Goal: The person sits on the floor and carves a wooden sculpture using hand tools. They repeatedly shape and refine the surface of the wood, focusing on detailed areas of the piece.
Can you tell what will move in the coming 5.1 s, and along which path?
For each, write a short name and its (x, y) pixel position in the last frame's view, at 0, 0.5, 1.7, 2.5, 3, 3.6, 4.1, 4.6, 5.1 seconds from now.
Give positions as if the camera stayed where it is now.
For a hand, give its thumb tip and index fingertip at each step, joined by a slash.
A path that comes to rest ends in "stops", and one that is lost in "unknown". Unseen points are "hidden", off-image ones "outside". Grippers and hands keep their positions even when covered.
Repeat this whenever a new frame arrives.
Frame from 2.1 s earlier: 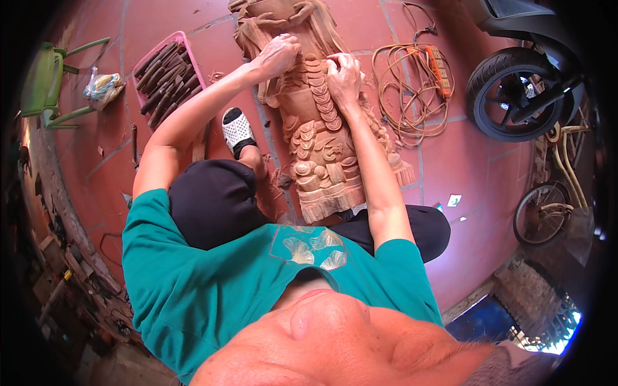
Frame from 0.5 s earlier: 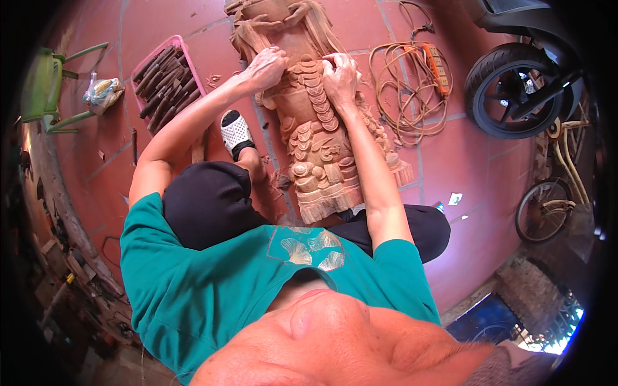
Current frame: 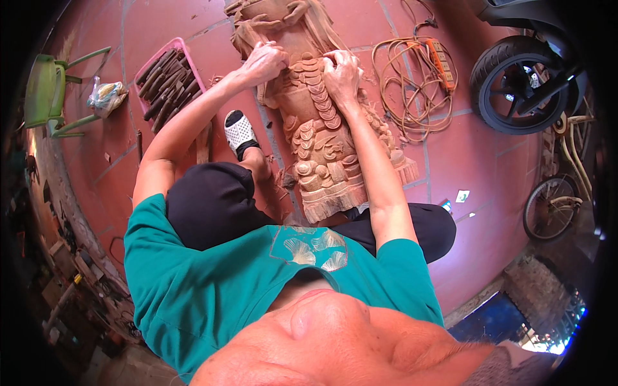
small piece of sandpaper: hidden hidden hidden hidden hidden (298, 52) (319, 52) (341, 37) (316, 50)
left hand: (282, 61)/(283, 60) (282, 54)/(284, 53) (285, 54)/(288, 53) (291, 53)/(291, 53) (293, 55)/(296, 56) (292, 51)/(297, 51) (311, 49)/(315, 53) (281, 43)/(280, 40) (281, 49)/(280, 45)

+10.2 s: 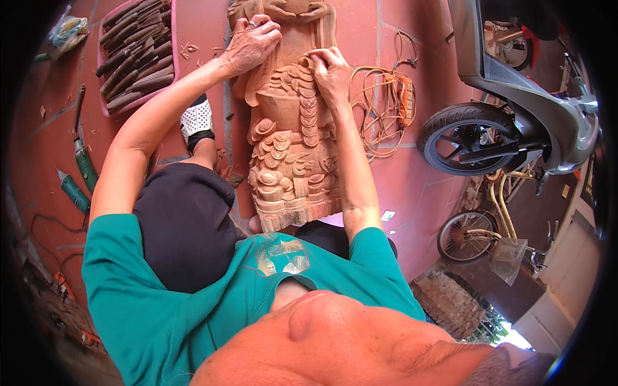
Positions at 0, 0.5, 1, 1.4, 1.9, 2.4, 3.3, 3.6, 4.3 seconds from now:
small piece of sandpaper: (308, 56) (300, 67) (306, 64) (301, 63) (301, 61) (299, 63) (306, 62) (318, 57) (320, 60)
right hand: (315, 55)/(311, 55) (305, 66)/(304, 66) (310, 64)/(310, 63) (307, 63)/(310, 62) (307, 62)/(308, 61) (305, 61)/(307, 60) (314, 60)/(317, 61) (321, 57)/(324, 58) (320, 59)/(318, 58)

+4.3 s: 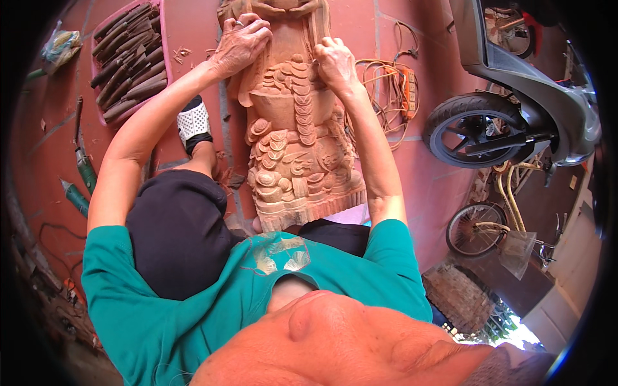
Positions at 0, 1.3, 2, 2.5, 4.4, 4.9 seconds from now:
small piece of sandpaper: (316, 55) (316, 50) (307, 26) (306, 36) (325, 24) (319, 44)
right hand: (316, 54)/(315, 54) (320, 50)/(319, 52) (308, 24)/(311, 21) (307, 38)/(308, 38) (329, 26)/(329, 24) (321, 42)/(320, 44)

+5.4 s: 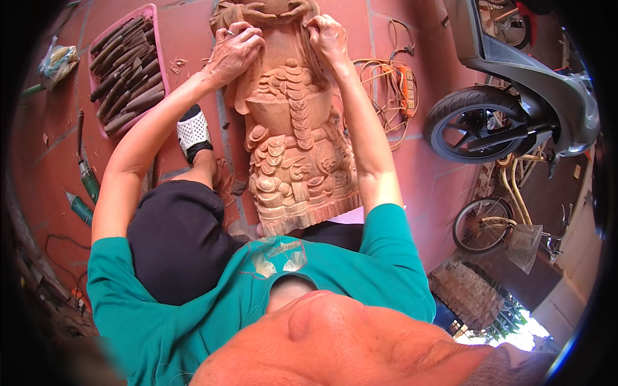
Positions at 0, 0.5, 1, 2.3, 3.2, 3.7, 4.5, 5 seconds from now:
small piece of sandpaper: (305, 25) (318, 74) (325, 78) (326, 75) (316, 80) (314, 81) (312, 82) (304, 86)
right hand: (310, 25)/(309, 23) (323, 71)/(321, 70) (328, 75)/(326, 74) (334, 73)/(329, 74) (323, 76)/(322, 76) (318, 76)/(316, 75) (319, 76)/(318, 76) (308, 82)/(306, 83)

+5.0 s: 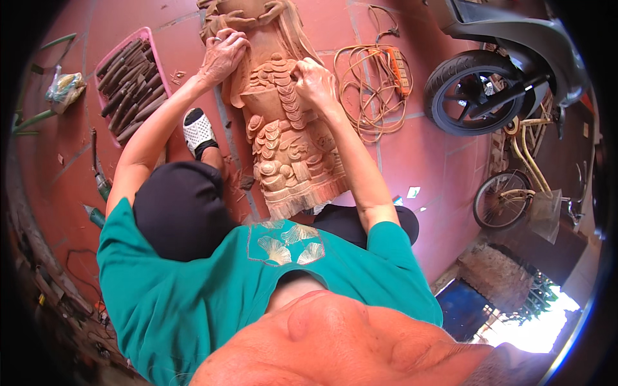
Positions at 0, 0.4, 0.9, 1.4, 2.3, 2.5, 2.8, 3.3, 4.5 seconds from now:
small piece of sandpaper: (294, 75) (312, 72) (311, 94) (313, 96) (311, 94) (311, 88) (319, 99) (322, 96) (293, 81)
left hand: (244, 49)/(247, 43) (232, 58)/(236, 52) (277, 94)/(286, 78) (259, 89)/(266, 74) (262, 70)/(266, 59) (250, 53)/(256, 46) (238, 62)/(243, 50) (213, 68)/(217, 59) (263, 65)/(263, 62)
right hand: (297, 72)/(296, 72) (312, 76)/(309, 75) (311, 98)/(310, 94) (313, 98)/(311, 91) (318, 96)/(315, 92) (319, 93)/(315, 91) (323, 102)/(318, 97) (327, 98)/(325, 96) (295, 81)/(295, 79)

